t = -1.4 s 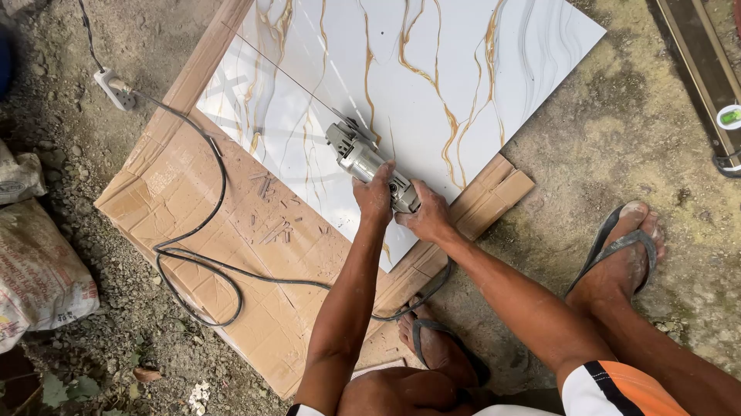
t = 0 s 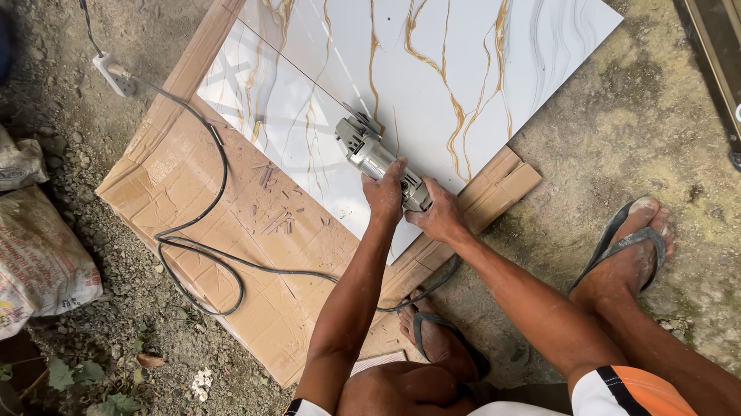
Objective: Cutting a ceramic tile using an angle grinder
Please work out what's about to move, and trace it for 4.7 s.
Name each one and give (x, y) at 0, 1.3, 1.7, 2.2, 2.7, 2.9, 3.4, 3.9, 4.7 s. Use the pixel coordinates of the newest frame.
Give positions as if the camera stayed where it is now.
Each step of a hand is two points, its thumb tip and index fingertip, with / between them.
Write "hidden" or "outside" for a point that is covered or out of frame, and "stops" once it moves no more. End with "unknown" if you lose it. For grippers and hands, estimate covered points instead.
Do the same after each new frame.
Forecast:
silver corded angle grinder: (379, 162) (383, 166) (381, 166) (383, 167) (388, 168) (390, 167) (391, 169) (395, 172) (398, 175)
left hand: (409, 157)/(386, 162) (414, 162)/(392, 167) (413, 159)/(391, 164) (415, 161)/(392, 166) (421, 164)/(399, 169) (424, 164)/(401, 169) (425, 165)/(402, 170) (429, 169)/(406, 173) (433, 169)/(408, 173)
right hand: (408, 212)/(422, 181) (414, 218)/(425, 188) (410, 216)/(422, 187) (413, 218)/(424, 188) (418, 217)/(429, 186) (419, 218)/(431, 189) (421, 220)/(433, 190) (425, 224)/(435, 193) (429, 225)/(438, 195)

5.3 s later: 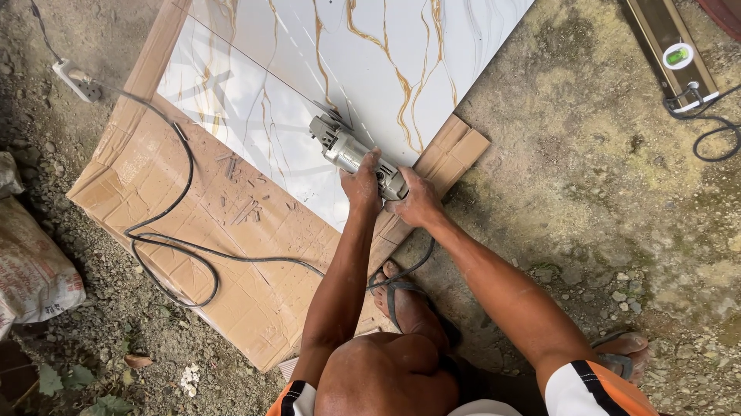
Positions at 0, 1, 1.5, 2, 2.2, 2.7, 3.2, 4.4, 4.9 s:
silver corded angle grinder: (353, 155) (361, 161) (364, 163) (365, 165) (367, 166) (370, 166) (372, 169) (376, 175) (379, 176)
left hand: (381, 147)/(361, 155) (389, 152)/(366, 157) (392, 157)/(372, 163) (393, 159)/(373, 166) (393, 159)/(373, 166) (394, 167)/(375, 174) (400, 164)/(379, 170) (407, 168)/(385, 174) (410, 169)/(387, 176)
right hand: (388, 204)/(397, 173) (395, 208)/(404, 179) (399, 209)/(405, 182) (401, 211)/(407, 184) (401, 212)/(408, 184) (402, 215)/(411, 186) (404, 218)/(416, 186) (406, 221)/(417, 192) (409, 223)/(417, 195)

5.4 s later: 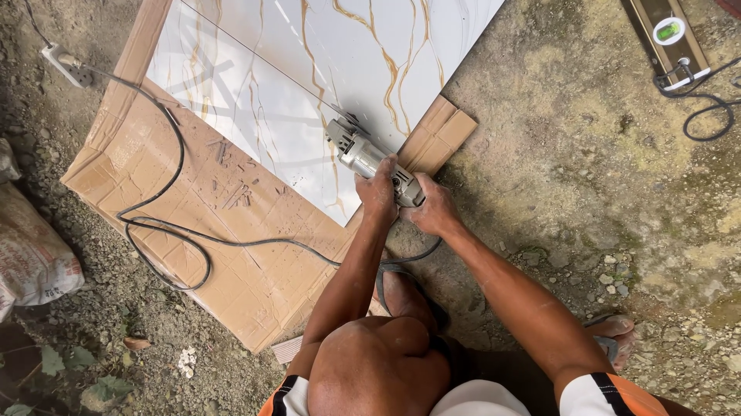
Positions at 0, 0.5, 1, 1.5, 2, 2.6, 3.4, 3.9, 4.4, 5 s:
silver corded angle grinder: (368, 159) (370, 161) (373, 162) (375, 164) (377, 165) (381, 169) (384, 170) (387, 173) stops
left hand: (398, 153)/(377, 161) (401, 154)/(381, 162) (402, 154)/(382, 162) (408, 158)/(387, 165) (407, 162)/(385, 168) (415, 161)/(393, 169) (417, 163)/(395, 169) (420, 167)/(397, 173) (425, 167)/(403, 174) (424, 168)/(403, 175)
right hand: (402, 206)/(411, 178) (405, 208)/(413, 180) (406, 211)/(413, 181) (407, 216)/(416, 184) (407, 217)/(417, 185) (412, 220)/(421, 188) (416, 221)/(423, 192) (418, 222)/(427, 193) (420, 227)/(430, 196) (421, 228)/(430, 196)

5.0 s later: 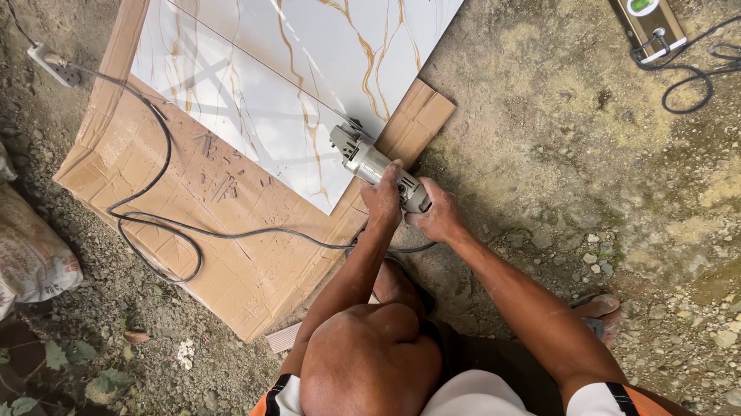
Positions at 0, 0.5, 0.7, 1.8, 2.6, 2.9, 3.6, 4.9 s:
silver corded angle grinder: (373, 165) (374, 167) (375, 167) (379, 170) (380, 170) (382, 171) (373, 168) (303, 135)
left hand: (404, 155)/(385, 163) (404, 159)/(386, 165) (405, 158)/(388, 164) (409, 164)/(389, 169) (410, 166)/(389, 168) (415, 166)/(395, 171) (410, 162)/(390, 167) (328, 128)/(311, 132)
right hand: (405, 216)/(413, 184) (406, 217)/(415, 186) (407, 217)/(415, 186) (412, 220)/(420, 187) (414, 219)/(422, 190) (414, 221)/(423, 190) (408, 220)/(418, 184) (362, 158)/(356, 147)

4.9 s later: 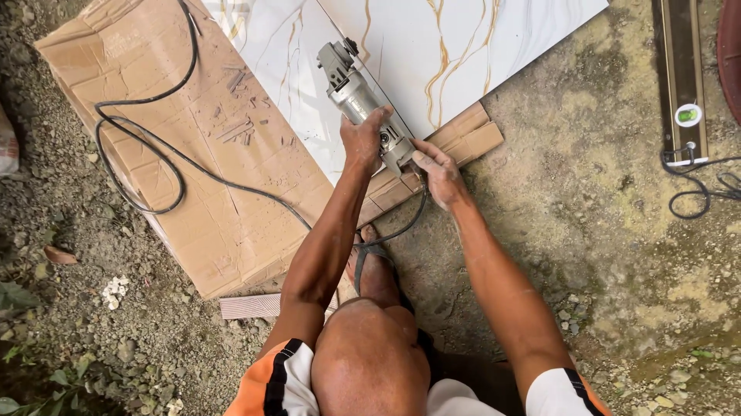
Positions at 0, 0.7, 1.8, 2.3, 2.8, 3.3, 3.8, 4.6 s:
silver corded angle grinder: (361, 106) (362, 96) (328, 82) (238, 106) (223, 137) (230, 177) (233, 178) (225, 191)
left hand: (390, 110)/(368, 107) (389, 101)/(373, 99) (354, 94)/(346, 85) (272, 114)/(247, 125) (246, 149)/(231, 153) (257, 190)/(236, 192) (263, 185)/(229, 199) (251, 195)/(216, 207)
right hand: (412, 151)/(408, 139) (409, 166)/(408, 165) (336, 144)/(346, 139) (272, 170)/(284, 149) (310, 251)/(310, 239) (318, 280)/(312, 265) (359, 274)/(353, 259) (384, 271)/(379, 255)

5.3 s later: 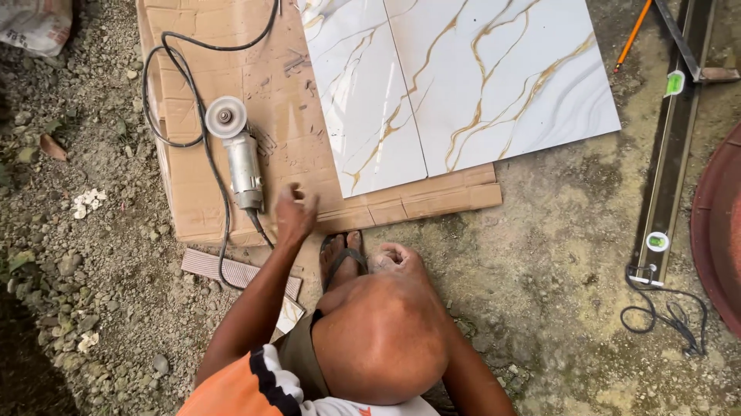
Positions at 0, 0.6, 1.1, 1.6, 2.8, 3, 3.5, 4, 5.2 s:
narrow marble-patterned tile strip: (359, 79) (362, 88) (332, 91) (337, 127) stops
large marble-patterned tile piece: (498, 58) (498, 58) (498, 58) (498, 58) hidden hidden (507, 126) (498, 89) outside
left hand: (317, 194)/(296, 184) (362, 150)/(319, 171) (318, 164)/(307, 173) (415, 197)/(408, 174) (431, 218)/(399, 216) (438, 221)/(418, 195) (437, 219)/(429, 177) (379, 223)/(369, 196) outside/(324, 23)
right hand: (379, 262)/(381, 251) (385, 259)/(389, 248) (415, 248)/(419, 240) (423, 241)/(427, 234) (494, 248)/(493, 239) (499, 241)/(502, 233) (520, 145)/(534, 160) (511, 158)/(516, 176) outside

